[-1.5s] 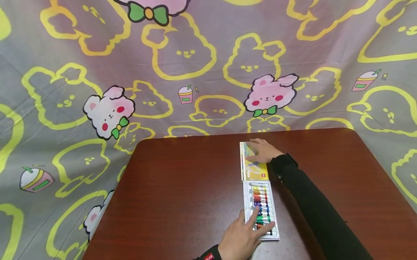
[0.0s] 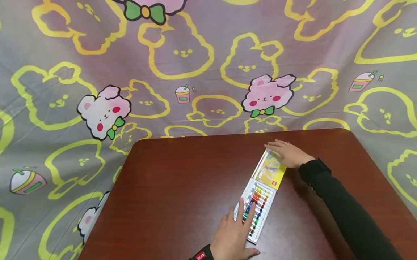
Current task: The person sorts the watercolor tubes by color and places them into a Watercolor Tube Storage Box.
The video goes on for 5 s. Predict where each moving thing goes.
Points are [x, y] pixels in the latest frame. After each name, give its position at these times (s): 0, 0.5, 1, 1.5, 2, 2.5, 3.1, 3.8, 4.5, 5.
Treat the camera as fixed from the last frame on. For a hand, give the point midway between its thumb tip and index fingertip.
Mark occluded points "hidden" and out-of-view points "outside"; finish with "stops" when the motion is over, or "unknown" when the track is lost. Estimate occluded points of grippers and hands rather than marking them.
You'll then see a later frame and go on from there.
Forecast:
yellow watercolor box: [272, 168] [275, 170] [274, 181] [270, 184] [264, 186] [258, 194] [255, 197] [255, 196] [254, 188] [250, 187]
white tray of watercolor tubes: [255, 209] [253, 208] [246, 202] [241, 202] [245, 200] [241, 210] hidden hidden hidden hidden
left hand: [248, 223] [237, 212] [228, 200] [223, 202] [223, 200] [232, 199] [231, 200] [235, 200] [237, 201] [228, 180]
right hand: [259, 153] [259, 172] [261, 179] [262, 177] [261, 178] [254, 184] [251, 187] [252, 183] [252, 181] [243, 192]

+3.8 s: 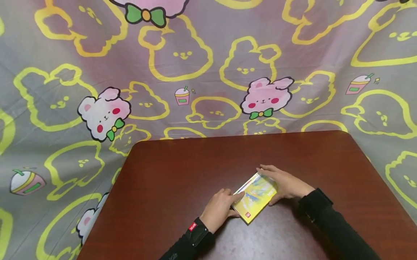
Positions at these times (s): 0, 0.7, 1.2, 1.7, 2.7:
yellow watercolor box: [254, 197] [253, 189] [249, 188] [251, 189] [247, 180]
left hand: [233, 201] [236, 202] [227, 181] [225, 173] [218, 184]
right hand: [251, 184] [251, 182] [242, 193] [247, 196] [257, 180]

